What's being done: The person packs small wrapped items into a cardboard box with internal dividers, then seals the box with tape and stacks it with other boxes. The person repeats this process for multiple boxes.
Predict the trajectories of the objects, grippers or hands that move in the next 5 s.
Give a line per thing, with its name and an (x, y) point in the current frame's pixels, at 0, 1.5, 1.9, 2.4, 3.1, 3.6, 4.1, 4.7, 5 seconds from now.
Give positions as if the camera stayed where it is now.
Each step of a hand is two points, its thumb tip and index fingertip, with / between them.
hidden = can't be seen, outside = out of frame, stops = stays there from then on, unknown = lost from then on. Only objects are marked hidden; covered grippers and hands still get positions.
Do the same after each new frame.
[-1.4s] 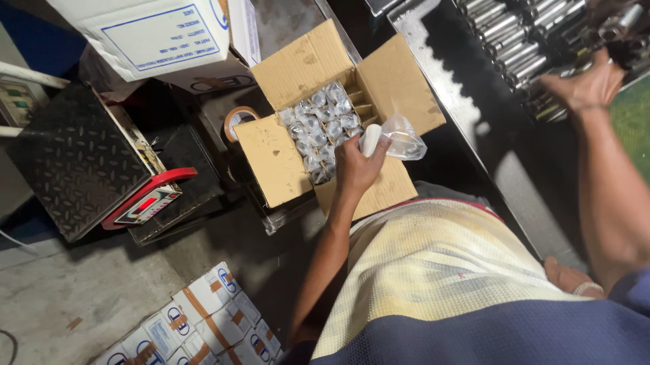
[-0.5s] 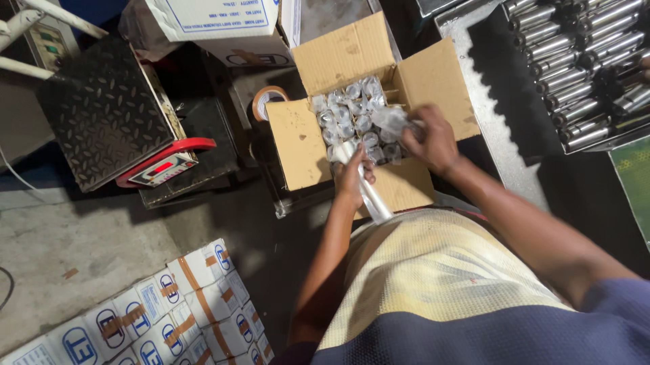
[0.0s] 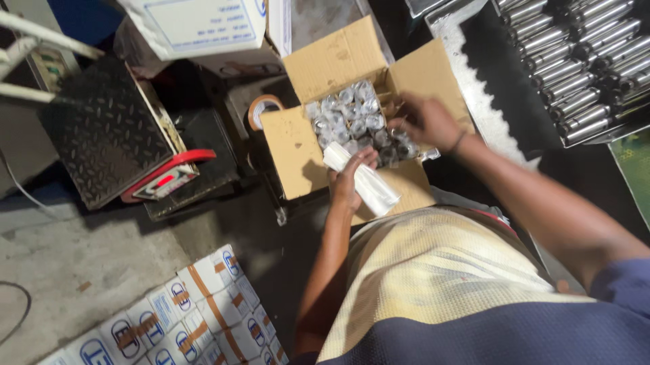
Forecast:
bundle of plastic bags: (361, 178) (385, 149) (421, 158) (353, 190) (368, 166) (376, 150) (392, 151) stops
steel gear shaft: hidden (635, 91) (417, 149) (377, 127) (385, 126) (391, 125) stops
steel gear shaft: hidden hidden hidden hidden hidden hidden outside (602, 96) (609, 95)
clear plastic bag: hidden (410, 136) (395, 137) (377, 127) (385, 126) (391, 125) stops
clear plastic bag: hidden hidden hidden hidden (407, 155) (404, 150) (424, 148) stops
left hand: (360, 156)/(361, 150) (400, 145)/(392, 143) (425, 155)/(423, 145) (355, 161)/(358, 167) (381, 143)/(381, 141) (391, 149)/(379, 145) (408, 146)/(400, 145) stops
right hand: (385, 138)/(380, 121) (612, 83)/(626, 107) (432, 165)/(423, 143) (387, 141)/(379, 127) (419, 148)/(420, 146) (581, 95)/(631, 77) (622, 92)/outside (567, 113)/(606, 93) (610, 107)/(643, 84)

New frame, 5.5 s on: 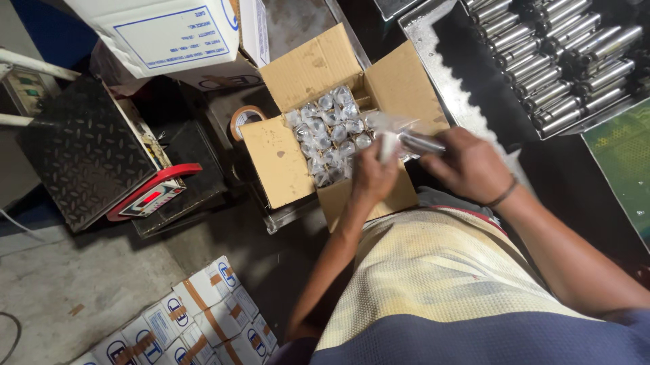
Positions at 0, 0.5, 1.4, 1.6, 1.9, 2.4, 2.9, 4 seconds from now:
bundle of plastic bags: (387, 147) (338, 191) (338, 206) (338, 209) (338, 210) (337, 211) (324, 188) (326, 181)
steel gear shaft: (421, 143) (352, 102) (354, 104) hidden hidden hidden hidden hidden
clear plastic bag: (391, 129) (346, 101) (354, 104) hidden hidden hidden hidden hidden
left hand: (400, 146)/(399, 143) (336, 161)/(341, 169) (340, 178)/(341, 179) (340, 180)/(341, 182) (339, 182)/(337, 186) (336, 182)/(337, 183) (320, 168)/(325, 165) (331, 160)/(336, 153)
right hand: (445, 146)/(447, 136) (362, 105)/(361, 90) (352, 117)/(336, 105) (358, 104)/(348, 96) (358, 112)/(350, 100) (356, 124)/(355, 109) (380, 110)/(381, 89) (374, 133)/(371, 114)

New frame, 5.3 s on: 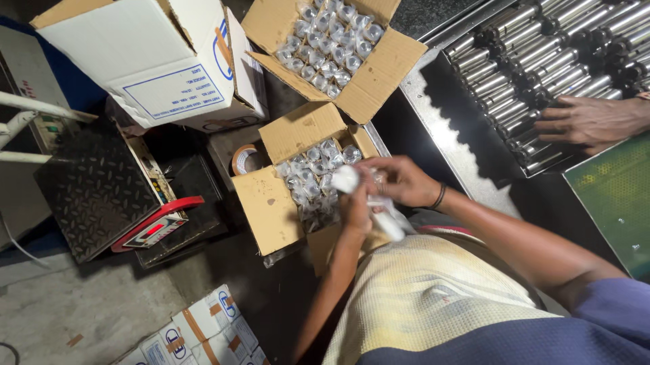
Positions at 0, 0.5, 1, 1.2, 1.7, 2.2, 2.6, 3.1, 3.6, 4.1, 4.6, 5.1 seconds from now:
white cardboard box with dividers: (323, 182) (323, 182) (323, 182) (323, 182) (323, 182) (316, 183) (317, 212) (323, 216) (338, 206) (325, 203) (315, 201) (317, 216)
bundle of plastic bags: (366, 198) (330, 195) (346, 185) (360, 206) (298, 241) (298, 247) (283, 281) (260, 242) (302, 227) (320, 229) (305, 248) (303, 247)
thin roll of brown tape: hidden hidden hidden hidden hidden hidden (243, 198) (243, 198) (243, 198) (243, 198) (246, 228) (313, 208)
steel gear shaft: hidden (522, 36) (392, 171) (373, 176) (337, 152) (320, 150) (332, 189) hidden hidden hidden hidden hidden
clear plastic bag: (372, 182) (355, 182) (369, 164) (361, 176) (334, 153) (320, 150) (332, 189) hidden hidden hidden hidden hidden
left hand: (367, 172)/(371, 178) (345, 187)/(342, 194) (360, 179)/(359, 183) (365, 185)/(367, 174) (307, 240)/(303, 240) (304, 231)/(307, 230) (289, 257)/(285, 264) (293, 240)/(238, 232) (327, 207)/(316, 182) (337, 216)/(330, 194) (338, 208)/(325, 197) (335, 227)/(327, 215)
right hand: (378, 186)/(363, 158) (519, 57)/(523, 53) (417, 165)/(411, 162) (376, 180)/(364, 168) (340, 140)/(343, 130) (371, 205)/(361, 207) (353, 245)/(364, 247) (331, 210)/(327, 192) (380, 187)/(389, 154) (322, 181)/(316, 173) (261, 225)/(249, 220) (316, 217)/(309, 196)

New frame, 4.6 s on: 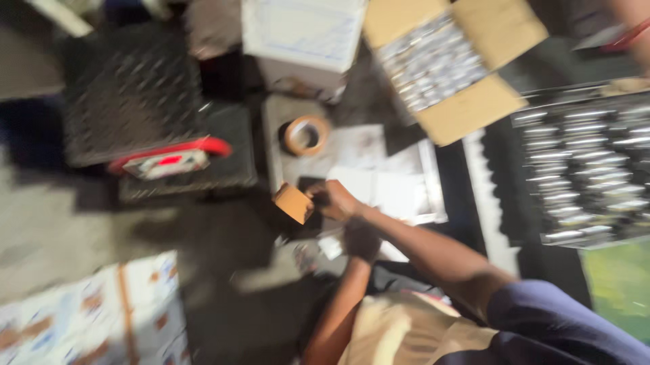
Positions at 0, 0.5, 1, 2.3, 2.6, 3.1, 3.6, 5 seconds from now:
white cardboard box with dividers: (374, 203) (374, 217) (374, 217) (374, 217) (374, 217) (374, 217) (374, 217) (267, 144)
bundle of plastic bags: (340, 245) (335, 243) (336, 240) (352, 236) (361, 240) (348, 286) (340, 286) (206, 239)
thin roll of brown tape: (294, 203) (382, 209) (381, 207) (378, 198) (375, 210) (367, 247) (360, 281) hidden
left hand: (390, 218)/(381, 203) (374, 235)/(371, 221) (374, 231)/(372, 221) (392, 228)/(365, 214) (388, 241)/(371, 235) (360, 255)/(354, 249) (350, 291)/(347, 285) (206, 189)/(204, 191)
right hand: (320, 205)/(309, 196) (392, 218)/(393, 195) (390, 194)/(390, 186) (358, 175)/(366, 172) (336, 179)/(346, 172) (351, 220)/(354, 211) (348, 265)/(353, 263) (306, 79)/(296, 75)

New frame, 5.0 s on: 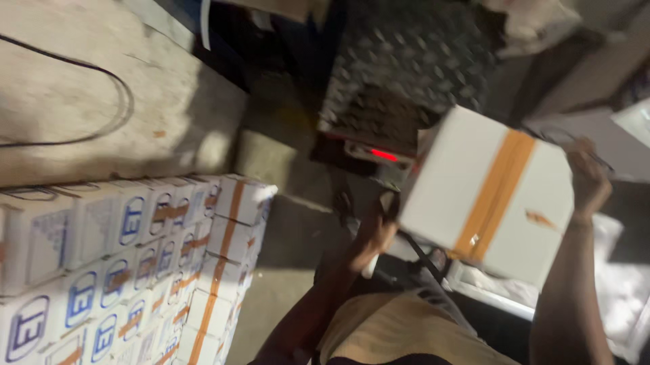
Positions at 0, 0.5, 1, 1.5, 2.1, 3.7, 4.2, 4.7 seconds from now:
white cardboard box with dividers: (487, 198) (445, 89) (441, 107) (403, 166) outside outside outside hidden
bundle of plastic bags: (374, 253) (326, 204) hidden hidden outside outside outside outside
left hand: (398, 207)/(387, 201) (340, 196)/(330, 193) (369, 53)/(358, 58) (351, 169)/(355, 170) outside outside outside outside
right hand: (598, 162)/(584, 150) (541, 99)/(537, 101) (491, 88)/(486, 93) unknown

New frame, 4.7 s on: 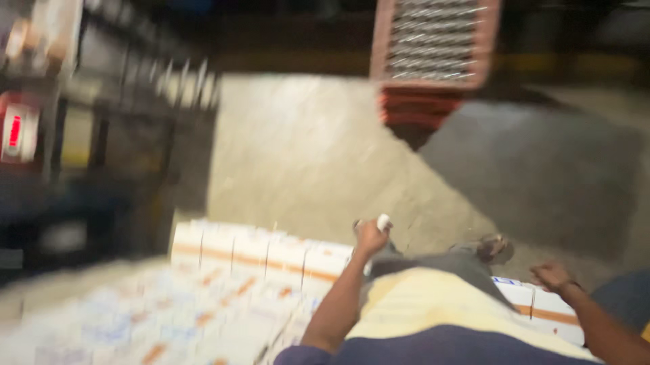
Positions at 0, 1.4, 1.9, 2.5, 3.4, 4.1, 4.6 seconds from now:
bundle of plastic bags: (383, 223) (128, 123) (110, 60) (112, 68) (85, 19) (16, 38) (68, 21)
left hand: (389, 222)/(391, 219) (126, 114)/(132, 119) (109, 53)/(112, 59) (113, 57)/(115, 62) (86, 17)/(75, 9) (28, 29)/(23, 24) (72, 1)/outside
right hand: (513, 254)/(510, 257) (121, 58)/(128, 61) outside outside outside (103, 15)/outside outside

